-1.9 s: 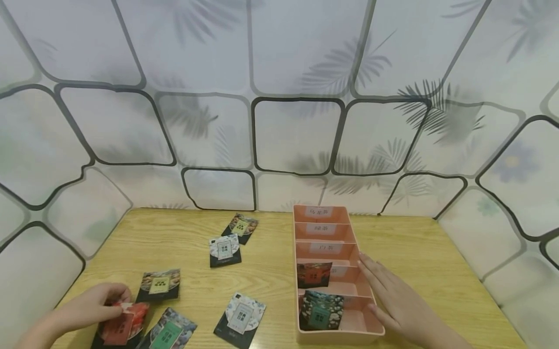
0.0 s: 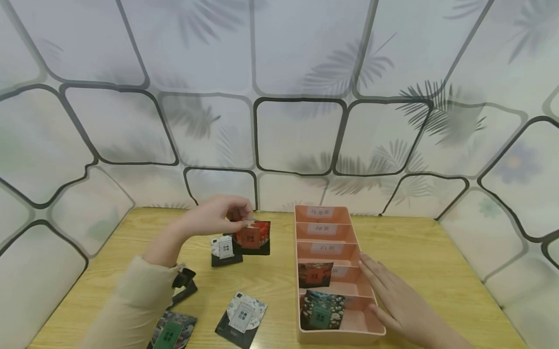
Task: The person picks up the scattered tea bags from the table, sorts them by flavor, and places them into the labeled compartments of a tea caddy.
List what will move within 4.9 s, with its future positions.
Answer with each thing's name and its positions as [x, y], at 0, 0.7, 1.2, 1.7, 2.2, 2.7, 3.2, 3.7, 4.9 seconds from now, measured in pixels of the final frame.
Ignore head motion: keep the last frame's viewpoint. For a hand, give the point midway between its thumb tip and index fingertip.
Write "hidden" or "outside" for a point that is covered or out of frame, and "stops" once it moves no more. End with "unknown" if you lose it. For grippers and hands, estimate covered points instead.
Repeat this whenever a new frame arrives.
red tea bag: [252, 238] [305, 243] [315, 266] [330, 265] [324, 276] [323, 279] stops
left hand: [249, 224] [302, 230] [316, 245] [329, 248] [325, 259] [322, 265] [323, 263] [315, 250] [257, 225]

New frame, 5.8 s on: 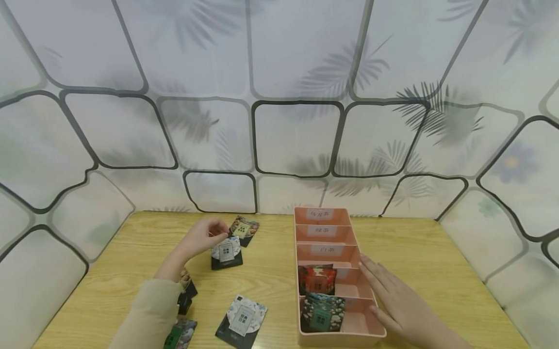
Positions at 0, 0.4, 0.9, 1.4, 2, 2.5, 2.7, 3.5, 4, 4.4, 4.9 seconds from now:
white and black tea bag: [226, 253] [226, 253] [226, 253] [227, 253] [228, 253] [229, 252] [229, 251] [232, 243] [246, 239] [263, 230] [291, 224]
left hand: [228, 234] [225, 237] [222, 240] [222, 243] [222, 244] [223, 245] [222, 244] [228, 234] [241, 228] [258, 220] [286, 214]

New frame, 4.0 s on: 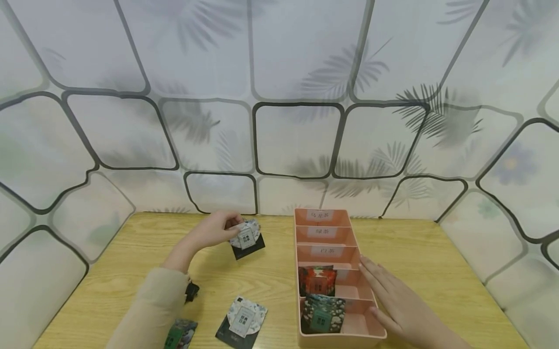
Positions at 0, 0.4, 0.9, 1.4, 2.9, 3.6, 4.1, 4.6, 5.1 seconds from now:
white and black tea bag: [246, 239] [264, 231] [292, 225] [317, 231] [313, 254] stops
left hand: [241, 229] [258, 221] [287, 215] [311, 219] [312, 243] [312, 242] [305, 236] [288, 237] [267, 252]

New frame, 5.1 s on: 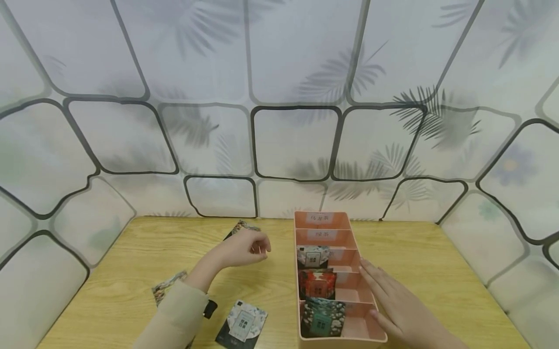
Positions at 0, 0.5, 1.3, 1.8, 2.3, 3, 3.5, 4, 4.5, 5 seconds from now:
white and black tea bag: [242, 326] [242, 326] [242, 326] [242, 326] [242, 325] [241, 326] [242, 326] [241, 326] [244, 319] [257, 288]
left hand: [267, 255] [252, 273] [243, 295] [247, 307] [247, 312] [246, 313] [245, 313] [246, 311] [247, 298] [255, 273]

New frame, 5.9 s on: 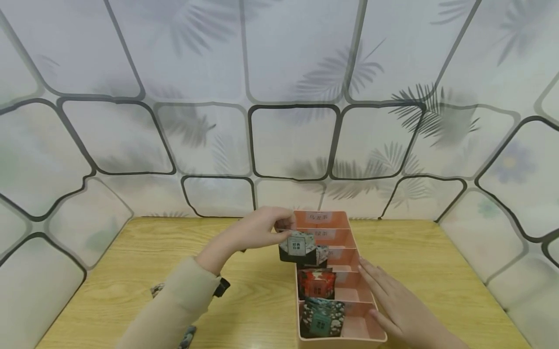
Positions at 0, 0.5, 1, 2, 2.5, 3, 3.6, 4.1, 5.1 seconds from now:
white and black tea bag: [298, 247] [318, 241] [325, 245] [321, 260] [319, 259] stops
left hand: [292, 234] [313, 228] [321, 233] [318, 247] [317, 248] [316, 246] [302, 241] [274, 243] [221, 269]

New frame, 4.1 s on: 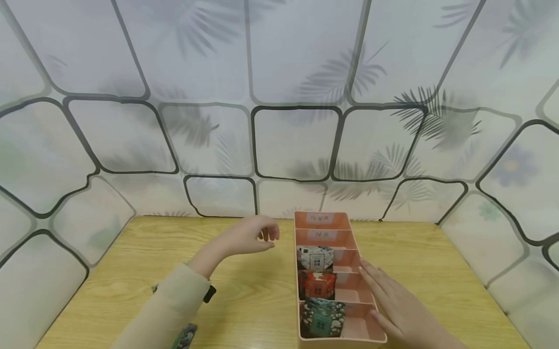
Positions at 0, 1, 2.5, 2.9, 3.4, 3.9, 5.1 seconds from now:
green tea bag: [183, 337] [183, 337] [183, 337] [183, 337] [182, 333] [184, 334] [194, 326]
left hand: [275, 243] [222, 268] [199, 328] [198, 334] [200, 336] [197, 334] [211, 312]

